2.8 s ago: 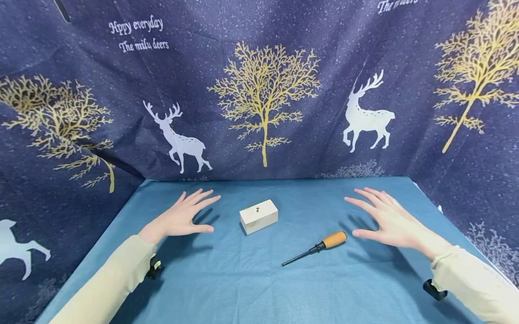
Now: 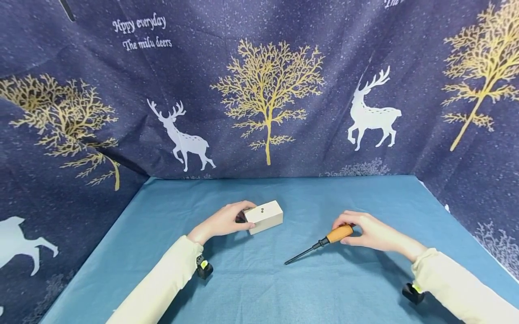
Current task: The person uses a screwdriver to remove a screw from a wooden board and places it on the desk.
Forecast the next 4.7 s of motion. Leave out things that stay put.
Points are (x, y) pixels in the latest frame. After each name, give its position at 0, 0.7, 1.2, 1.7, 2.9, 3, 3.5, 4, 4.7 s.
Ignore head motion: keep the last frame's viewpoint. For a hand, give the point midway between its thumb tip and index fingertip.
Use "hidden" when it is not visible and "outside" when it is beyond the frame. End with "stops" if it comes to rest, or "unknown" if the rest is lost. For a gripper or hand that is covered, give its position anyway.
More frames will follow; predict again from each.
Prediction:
pale wooden block: (264, 217) (265, 218) (266, 220) (267, 221) (281, 238) (281, 238) (280, 238) (280, 238) (282, 244)
orange-handled screwdriver: (323, 242) (320, 240) (315, 235) (312, 226) (300, 197) (299, 196) (294, 196) (295, 195) (291, 200)
small metal screw: (263, 210) (263, 211) (265, 213) (265, 214) (279, 231) (279, 231) (279, 231) (279, 232) (281, 237)
left hand: (255, 218) (256, 218) (257, 220) (258, 220) (270, 236) (271, 236) (270, 236) (270, 237) (271, 243)
right hand: (336, 238) (334, 233) (327, 226) (318, 212) (309, 174) (307, 174) (302, 175) (301, 173) (293, 174)

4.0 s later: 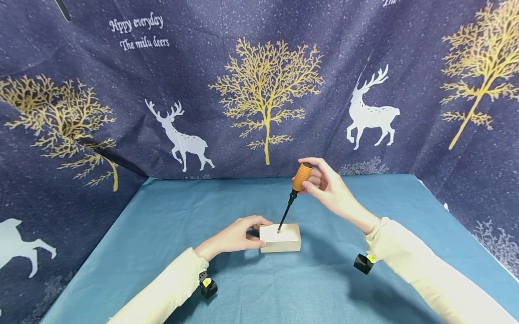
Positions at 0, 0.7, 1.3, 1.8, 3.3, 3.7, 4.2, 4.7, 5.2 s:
orange-handled screwdriver: (294, 194) (290, 199) stops
right hand: (300, 172) (292, 174) (289, 176) (286, 174) (286, 173) (286, 177) (285, 173) (286, 176) (285, 172)

